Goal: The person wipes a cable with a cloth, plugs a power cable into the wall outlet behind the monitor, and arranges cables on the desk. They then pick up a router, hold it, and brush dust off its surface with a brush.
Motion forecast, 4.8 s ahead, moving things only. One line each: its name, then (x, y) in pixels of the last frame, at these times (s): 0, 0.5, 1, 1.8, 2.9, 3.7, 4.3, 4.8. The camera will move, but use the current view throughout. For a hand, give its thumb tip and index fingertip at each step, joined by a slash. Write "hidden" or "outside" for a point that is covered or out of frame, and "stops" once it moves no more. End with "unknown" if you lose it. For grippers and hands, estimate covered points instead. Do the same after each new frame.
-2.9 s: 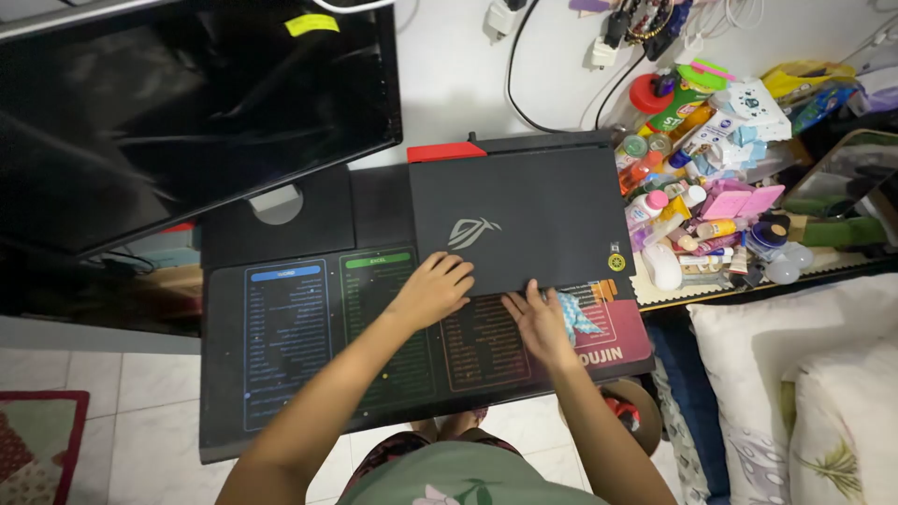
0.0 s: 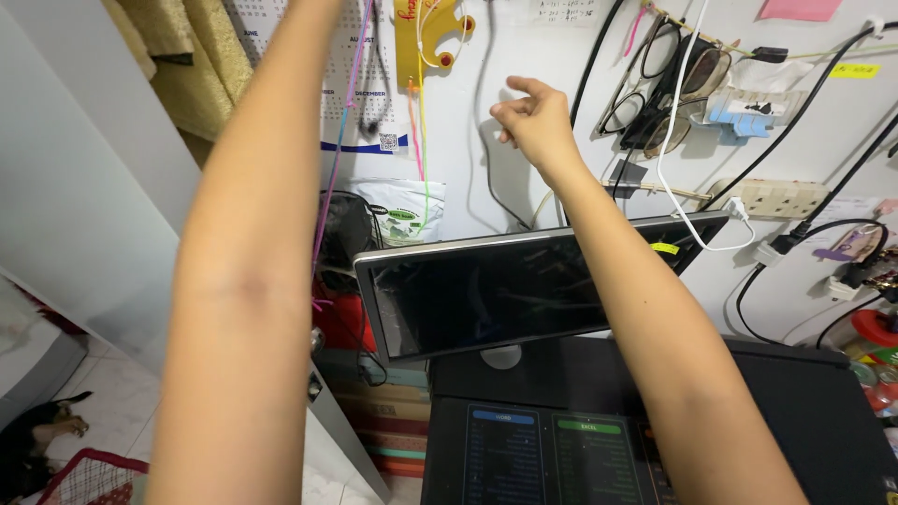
blue and white zigzag cloth: outside outside outside outside outside (748, 417) (669, 372) (661, 393)
thin black cable: (484, 147) (458, 154) (459, 203) (622, 404) (618, 419) (689, 323) (630, 288) (589, 256)
right hand: (496, 108)/(510, 80) (482, 206)/(486, 186) (493, 221)/(496, 215) (680, 365)/(655, 349) outside (754, 385)/(752, 384) (652, 330)/(649, 321) (638, 348)/(635, 336)

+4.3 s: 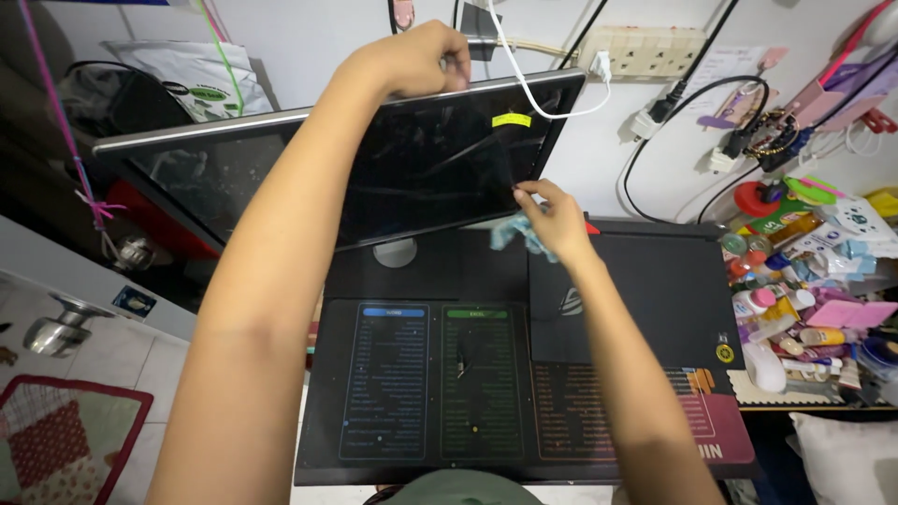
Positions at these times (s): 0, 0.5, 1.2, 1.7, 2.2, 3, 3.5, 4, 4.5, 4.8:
blue and white zigzag cloth: (516, 233) (477, 247) (526, 261) (515, 322) (487, 150) outside (412, 8) (399, 82) (388, 227) (394, 212)
thin black cable: (495, 154) (434, 118) (371, 192) (343, 267) (342, 176) (373, 159) (389, 154) (425, 210) (412, 148) (414, 150)
left hand: (459, 81)/(462, 64) (371, 8)/(347, 23) outside (317, 77)/(306, 61) (315, 234)/(311, 216) (362, 267)/(352, 264) unknown
right hand: (519, 197)/(521, 189) (486, 211)/(485, 200) (561, 218)/(562, 215) (499, 283)/(503, 262) (525, 128)/(523, 104) outside outside (431, 30)/(432, 40) (399, 193)/(400, 189) (411, 174)/(413, 170)

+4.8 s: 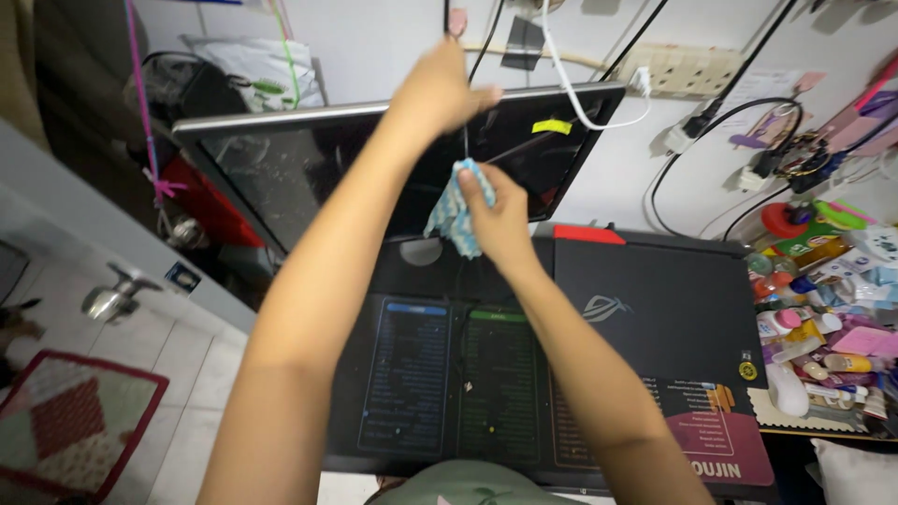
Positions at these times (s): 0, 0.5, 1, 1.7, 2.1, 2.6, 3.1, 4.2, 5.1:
blue and white zigzag cloth: (457, 208) (452, 233) (460, 300) (471, 289) (471, 310) (477, 224) (446, 246) (494, 308) (476, 338)
thin black cable: (464, 151) (452, 170) (447, 202) (460, 219) (448, 219) (427, 189) (424, 176) (427, 238) (422, 252)
left hand: (496, 87)/(458, 55) (460, 91)/(461, 112) (452, 94)/(446, 109) (464, 199)/(462, 208) (446, 189)/(444, 198) (452, 209)/(451, 213) (444, 191)/(449, 190) (450, 252)/(445, 229) (403, 215)/(412, 214)
right hand: (461, 174)/(460, 170) (445, 200)/(447, 201) (454, 273)/(455, 265) (467, 268)/(472, 256) (474, 291)/(474, 283) (491, 184)/(469, 190) (442, 217)/(429, 211) (498, 300)/(498, 292) (480, 335)/(478, 327)

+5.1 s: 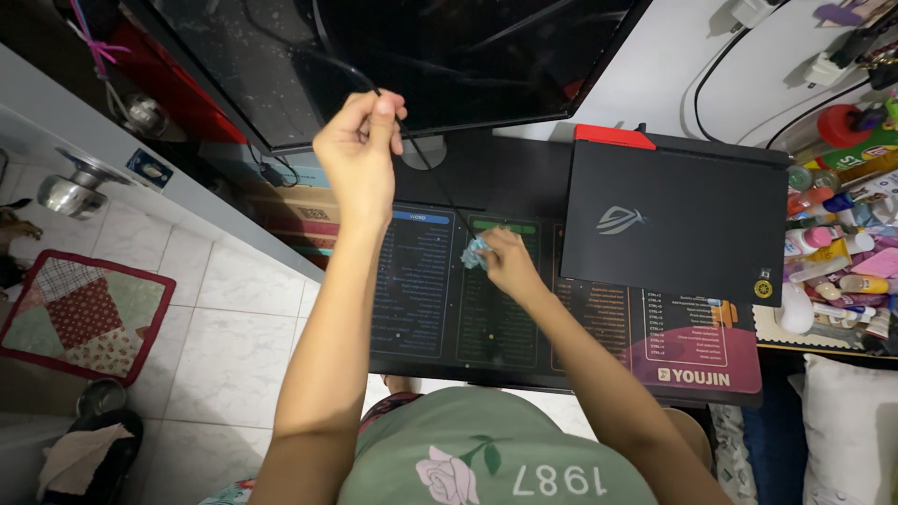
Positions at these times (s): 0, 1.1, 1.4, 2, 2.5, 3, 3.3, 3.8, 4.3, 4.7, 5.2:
blue and white zigzag cloth: (476, 252) (488, 271) (496, 265) (490, 244) (492, 246) (505, 252) (487, 262) (497, 279) (494, 261) (511, 300) (495, 236)
thin black cable: (417, 151) (421, 181) (412, 157) (439, 170) (445, 165) (425, 159) (423, 151) (445, 156) (424, 186) (416, 167) (423, 177)
left hand: (391, 97)/(402, 98) (381, 130)/(388, 137) (411, 163)/(411, 159) (482, 196)/(484, 196) (480, 195)/(485, 205) (454, 182)/(463, 197) (458, 173)/(466, 188) (472, 184)/(475, 184) (490, 204)/(488, 208) (454, 175)/(455, 181) (471, 191)/(470, 196)
right hand: (481, 250)/(479, 242) (489, 260)/(487, 257) (495, 253)/(494, 253) (486, 235)/(486, 229) (498, 219)/(492, 231) (525, 223)/(505, 227) (490, 235)/(482, 232) (490, 255)/(486, 256) (488, 228)/(486, 237) (502, 281)/(499, 284) (493, 220)/(489, 211)

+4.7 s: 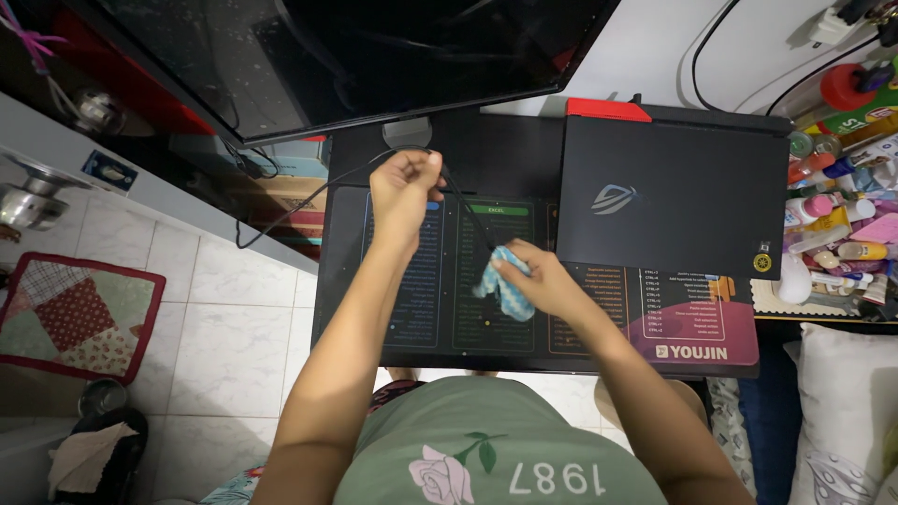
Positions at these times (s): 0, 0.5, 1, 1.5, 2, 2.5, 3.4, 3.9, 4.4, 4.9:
blue and white zigzag cloth: (505, 283) (485, 218) (482, 242) (496, 255) (482, 215) (474, 217) (491, 261) (489, 253) (487, 254) (488, 265)
thin black cable: (400, 149) (407, 159) (396, 190) (397, 150) (407, 157) (398, 166) (461, 202) (447, 212) (445, 220) (436, 217)
left hand: (440, 156)/(442, 162) (459, 172)/(458, 177) (453, 185)/(452, 193) (429, 158)/(431, 165) (452, 159)/(449, 166) (450, 164)/(448, 172) (480, 234)/(470, 214) (474, 243)/(469, 237) (466, 249)/(469, 242) (474, 261)/(477, 260)
right hand: (495, 264)/(492, 267) (482, 201)/(479, 193) (470, 228)/(477, 219) (502, 249)/(501, 235) (482, 213)/(491, 194) (477, 232)/(479, 209) (498, 228)/(498, 231) (521, 219)/(491, 226) (479, 233)/(481, 236) (481, 247)/(483, 244)

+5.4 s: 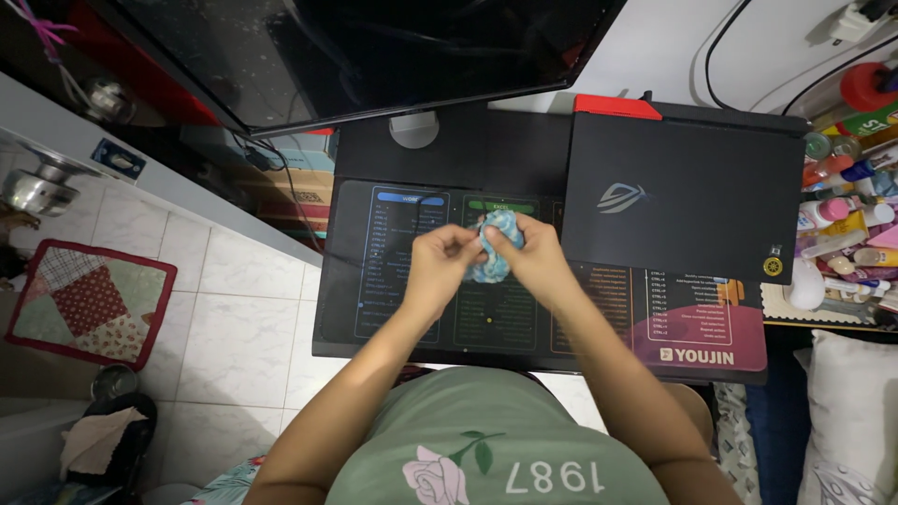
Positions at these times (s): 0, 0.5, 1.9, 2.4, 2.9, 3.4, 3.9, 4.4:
blue and white zigzag cloth: (494, 247) (494, 247) (447, 254) (473, 240) (512, 278) (508, 258) (502, 256) (520, 239)
thin black cable: (417, 217) (416, 223) (421, 231) (433, 228) (382, 199) (434, 212) (412, 205) (410, 201)
left hand: (480, 241)/(482, 238) (473, 223)/(479, 222) (448, 285)/(445, 290) (430, 208)/(447, 221) (417, 180)/(429, 194) (496, 231)/(496, 230) (484, 220)/(483, 220) (475, 216)/(468, 211)
right hand: (493, 231)/(488, 226) (498, 222)/(493, 228) (450, 233)/(433, 238) (453, 235)/(457, 232) (505, 270)/(504, 262) (509, 236)/(510, 233) (493, 244)/(495, 235) (531, 217)/(521, 216)

